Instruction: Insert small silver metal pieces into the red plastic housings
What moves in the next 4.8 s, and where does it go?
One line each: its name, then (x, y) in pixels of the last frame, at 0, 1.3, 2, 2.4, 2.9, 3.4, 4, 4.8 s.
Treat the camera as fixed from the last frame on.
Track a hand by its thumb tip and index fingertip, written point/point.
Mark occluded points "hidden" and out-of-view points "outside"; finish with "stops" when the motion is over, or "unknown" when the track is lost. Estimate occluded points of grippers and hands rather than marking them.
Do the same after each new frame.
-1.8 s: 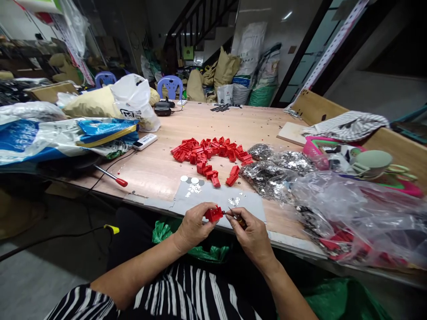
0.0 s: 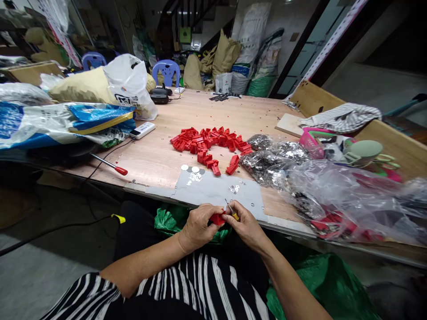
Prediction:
red plastic housing: (218, 219) (202, 209) (182, 200) (183, 201) (199, 208) (200, 205) (196, 194) (195, 194)
small yellow-handled screwdriver: (233, 212) (221, 195) (208, 187) (202, 183) (211, 203) (218, 201) (212, 202) (205, 201)
left hand: (222, 220)/(226, 213) (206, 216)/(204, 204) (188, 205)/(185, 195) (189, 204)/(188, 195) (201, 216)/(207, 200) (204, 212)/(202, 194) (199, 200)/(204, 187) (199, 200)/(203, 190)
right hand: (223, 214)/(229, 216) (210, 197)/(211, 197) (192, 181)/(192, 181) (194, 186)/(196, 186) (201, 206)/(205, 205) (213, 201)/(211, 202) (210, 201)/(205, 199) (206, 202)/(201, 202)

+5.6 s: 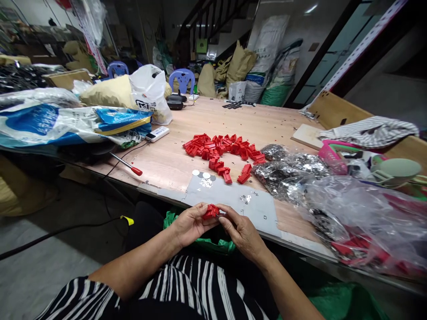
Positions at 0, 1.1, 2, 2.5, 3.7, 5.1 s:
red plastic housing: (228, 179) (228, 179) (228, 179) (203, 209) (210, 210) (215, 222)
small yellow-handled screwdriver: (224, 214) (222, 217) (229, 183) (213, 215) (234, 213) (229, 217)
left hand: (209, 206)/(208, 209) (207, 209)/(207, 211) (212, 223)/(212, 223) (206, 207)/(207, 203) (214, 217)/(213, 204) (216, 213)/(222, 219)
right hand: (220, 217)/(213, 206) (219, 219)/(211, 210) (228, 183)/(226, 178) (211, 221)/(202, 216) (225, 211)/(224, 212) (224, 217)/(216, 215)

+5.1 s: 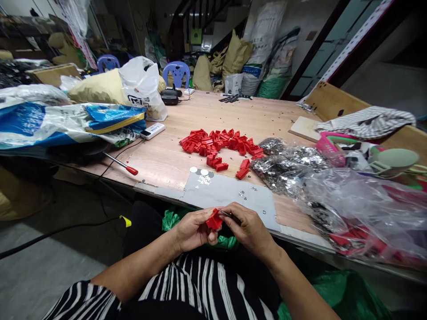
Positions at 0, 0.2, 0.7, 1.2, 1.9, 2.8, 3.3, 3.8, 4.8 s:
red plastic housing: (214, 220) (214, 220) (213, 228) (201, 203) (186, 193) (203, 199) (209, 202) (203, 198) (206, 198)
small yellow-handled screwdriver: (228, 214) (225, 214) (226, 217) (216, 203) (202, 182) (219, 198) (225, 204) (223, 207) (213, 207)
left hand: (215, 211)/(221, 217) (213, 211)/(224, 211) (217, 219)/(225, 211) (206, 209)/(207, 200) (190, 197)/(189, 189) (207, 202)/(207, 187) (211, 204)/(212, 190) (209, 206)/(209, 195) (208, 206)/(211, 198)
right hand: (223, 215)/(215, 213) (224, 216)/(216, 215) (218, 222)/(225, 221) (209, 202)/(211, 203) (201, 185)/(200, 185) (210, 200)/(215, 199) (215, 206)/(221, 205) (221, 207)/(216, 201) (216, 207)/(212, 207)

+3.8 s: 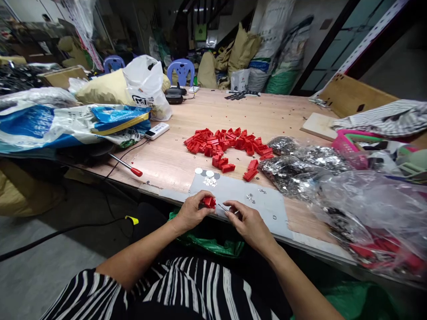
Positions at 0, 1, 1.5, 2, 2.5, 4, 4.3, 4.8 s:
red plastic housing: (209, 202) (211, 203) (212, 206) (210, 206) (212, 206) (219, 211) (221, 214) (215, 228)
small yellow-handled screwdriver: (230, 212) (219, 211) (235, 211) (227, 215) (219, 210) (234, 212) (234, 215) (243, 193)
left hand: (215, 210)/(215, 198) (214, 210)/(217, 201) (218, 213)/(217, 201) (215, 214)/(218, 203) (214, 213)/(220, 202) (215, 203)/(220, 204) (215, 205)/(221, 206) (218, 225)/(215, 226)
right hand: (228, 211)/(222, 205) (223, 211)/(218, 211) (234, 213)/(229, 209) (224, 215)/(219, 212) (221, 213)/(216, 213) (232, 217)/(225, 202) (230, 217)/(222, 206) (242, 196)/(236, 193)

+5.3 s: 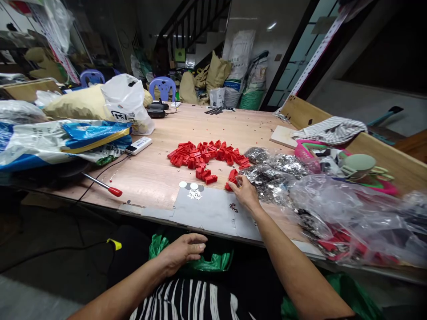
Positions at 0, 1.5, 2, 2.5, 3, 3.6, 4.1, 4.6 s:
red plastic housing: (230, 185) (208, 224) (207, 229) (210, 234) (211, 245) (186, 219) (179, 212) (179, 211)
small yellow-handled screwdriver: (237, 182) (229, 221) (225, 227) (228, 226) (227, 236) (213, 205) (198, 190) (198, 191)
left hand: (206, 246)/(207, 240) (210, 230)/(209, 215) (210, 234)/(209, 219) (213, 239)/(214, 225) (213, 250)/(216, 234) (189, 223)/(184, 211) (184, 217)/(178, 206) (183, 215)/(178, 205)
right hand: (230, 182)/(235, 178) (221, 221)/(219, 222) (217, 226)/(212, 229) (216, 229)/(223, 228) (219, 241)/(221, 236) (206, 206)/(204, 205) (196, 195)/(197, 195) (196, 195)/(197, 195)

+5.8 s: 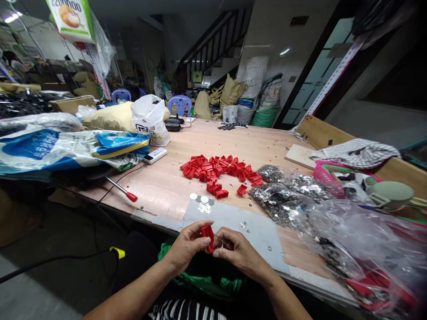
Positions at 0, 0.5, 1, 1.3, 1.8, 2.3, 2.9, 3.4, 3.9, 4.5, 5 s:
red plastic housing: (208, 238) (202, 226) (203, 225) (203, 227) (201, 229) (208, 238) (213, 256) hidden hidden hidden hidden
red plastic housing: (242, 189) (242, 189) (242, 189) (242, 189) (242, 189) (242, 189) (242, 189) (242, 189) (242, 189) (245, 198) (210, 243)
small yellow-handled screwdriver: (224, 243) (221, 235) (216, 236) (213, 236) (224, 234) (220, 240) (226, 253) (252, 231) (258, 235) (264, 237) (259, 242)
left hand: (211, 241)/(213, 224) (207, 235)/(210, 222) (207, 235)/(210, 221) (206, 233)/(209, 222) (206, 231)/(205, 223) (204, 230)/(208, 231) (210, 248)/(208, 254) (220, 278)/(221, 267) (241, 202)/(242, 190) (244, 205)/(241, 192) (216, 260)/(211, 233)
right hand: (213, 255)/(215, 252) (219, 238)/(212, 230) (217, 236)/(210, 234) (214, 236)/(208, 236) (225, 238)/(217, 230) (218, 247)/(210, 231) (227, 249)/(217, 251) (249, 231)/(249, 232) (251, 232)/(249, 230) (255, 231)/(254, 231) (249, 235)/(249, 236)

